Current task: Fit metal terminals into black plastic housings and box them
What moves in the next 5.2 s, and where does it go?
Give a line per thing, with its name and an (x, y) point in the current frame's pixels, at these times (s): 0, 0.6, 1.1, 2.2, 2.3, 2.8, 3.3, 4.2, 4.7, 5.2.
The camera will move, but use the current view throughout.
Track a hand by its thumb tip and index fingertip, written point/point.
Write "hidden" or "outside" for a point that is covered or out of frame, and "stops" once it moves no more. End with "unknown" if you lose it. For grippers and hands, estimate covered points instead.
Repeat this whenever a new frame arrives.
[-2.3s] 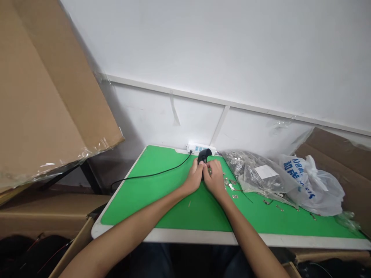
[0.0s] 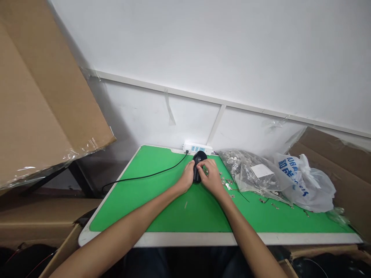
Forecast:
black plastic housing: (198, 165) (200, 165) (200, 163) (201, 160) (199, 158) (197, 158) (197, 159) (195, 158) (196, 160) (199, 161)
metal terminal with thin black wire: hidden hidden hidden hidden hidden hidden hidden hidden (217, 160) (209, 161)
left hand: (196, 159)/(196, 165) (198, 157)/(199, 164) (206, 163)/(202, 162) (204, 160)/(204, 158) (202, 158)/(201, 157) (199, 159)/(198, 159) (200, 162)/(198, 158) (200, 158)/(195, 155) (198, 161)/(196, 154) (201, 163)/(200, 154)
right hand: (199, 166)/(197, 169) (200, 163)/(199, 166) (221, 154)/(214, 158) (218, 155)/(212, 152) (213, 160)/(210, 156) (206, 175)/(204, 171) (206, 177)/(205, 175) (213, 161)/(211, 165) (217, 156)/(216, 158) (210, 159)/(208, 160)

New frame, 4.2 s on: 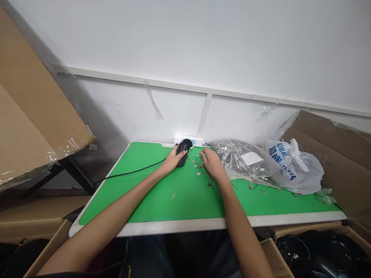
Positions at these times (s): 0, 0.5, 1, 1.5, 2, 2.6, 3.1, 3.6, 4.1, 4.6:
black plastic housing: (183, 151) (185, 153) (188, 154) (191, 154) (191, 156) (192, 158) (191, 160) (192, 161) (191, 158) (188, 154)
metal terminal with thin black wire: hidden (205, 152) (197, 153) (193, 155) (193, 156) (194, 157) (194, 158) (194, 157) (192, 156) (191, 153)
left hand: (187, 151)/(184, 149) (187, 154)/(186, 147) (189, 156)/(189, 147) (192, 158)/(193, 149) (192, 158)/(192, 151) (193, 159)/(194, 152) (193, 160)/(194, 154) (193, 161)/(194, 155) (192, 157)/(193, 150) (190, 154)/(190, 145)
right hand: (201, 153)/(199, 157) (205, 148)/(205, 150) (197, 152)/(196, 152) (190, 154)/(190, 158) (192, 154)/(193, 157) (193, 155)/(192, 155) (194, 156)/(191, 153) (194, 155)/(192, 154) (193, 155)/(198, 148) (204, 150)/(204, 148)

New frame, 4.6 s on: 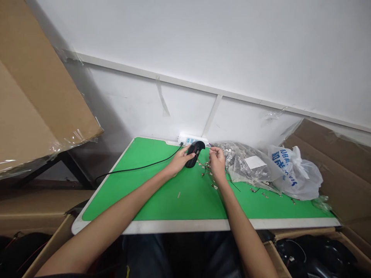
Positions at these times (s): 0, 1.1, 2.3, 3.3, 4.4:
black plastic housing: (194, 153) (189, 151) (183, 149) (187, 149) (178, 158)
left hand: (197, 154)/(196, 145) (186, 145)/(197, 152) (178, 142)/(193, 144) (181, 143)/(192, 143) (174, 152)/(187, 152)
right hand: (211, 150)/(209, 149) (200, 152)/(202, 150) (191, 160)/(190, 153) (195, 161)/(191, 162) unknown

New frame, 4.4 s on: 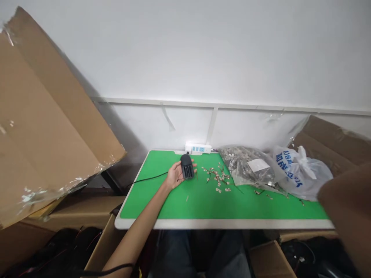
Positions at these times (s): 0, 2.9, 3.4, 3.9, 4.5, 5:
black plastic housing: (187, 166) (185, 169) (186, 167) (186, 160) (190, 159) (195, 167)
left hand: (183, 161)/(194, 160) (177, 162)/(191, 159) (181, 160)/(190, 158) (186, 157)/(190, 157) (187, 150)/(197, 155) (192, 154)/(204, 164)

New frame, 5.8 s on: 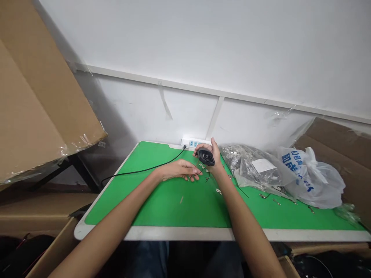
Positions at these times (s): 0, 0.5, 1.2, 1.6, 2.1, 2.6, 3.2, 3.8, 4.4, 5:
black plastic housing: (206, 157) (209, 153) (208, 152) (209, 152) (212, 151) (213, 150) (216, 151) (216, 152) (203, 158) (205, 152)
metal terminal with thin black wire: (202, 171) (204, 169) (204, 168) (203, 168) (200, 163) (200, 159) (203, 162) (203, 164) hidden hidden
left hand: (199, 171)/(201, 175) (198, 170)/(197, 175) (199, 169)/(198, 174) (197, 172)/(200, 170) (195, 168)/(192, 160) (193, 157)/(192, 157) (194, 160)/(196, 158) (194, 163)/(198, 159) (187, 158)/(194, 147) (197, 155)/(197, 154)
right hand: (213, 134)/(197, 149) (218, 132)/(201, 145) (219, 132)/(201, 144) (220, 134)/(202, 146) (223, 135)/(207, 144) (224, 135)/(209, 143) (231, 134)/(213, 142) (229, 133)/(211, 144) (219, 143)/(205, 146) (219, 144)/(211, 142)

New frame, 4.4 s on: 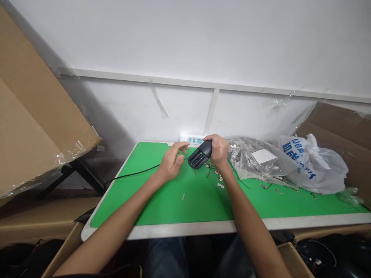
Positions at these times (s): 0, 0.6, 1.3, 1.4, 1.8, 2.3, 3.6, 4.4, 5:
black plastic housing: (201, 154) (203, 148) (199, 149) (199, 149) (201, 148) (201, 152) (196, 157) (193, 158) (189, 162)
left hand: (184, 156)/(190, 144) (195, 152)/(195, 151) (196, 153)/(193, 152) (196, 153)/(193, 152) (190, 146)/(193, 151) (193, 158)/(195, 147) (190, 161)/(197, 150) (186, 160)/(193, 153) (189, 163)/(197, 154)
right hand: (215, 138)/(202, 142) (216, 139)/(208, 138) (205, 142)/(203, 139) (205, 143)/(203, 139) (215, 135)/(207, 139) (208, 132)/(196, 146) (198, 137)/(187, 150) (199, 137)/(188, 152) (193, 139)/(183, 150)

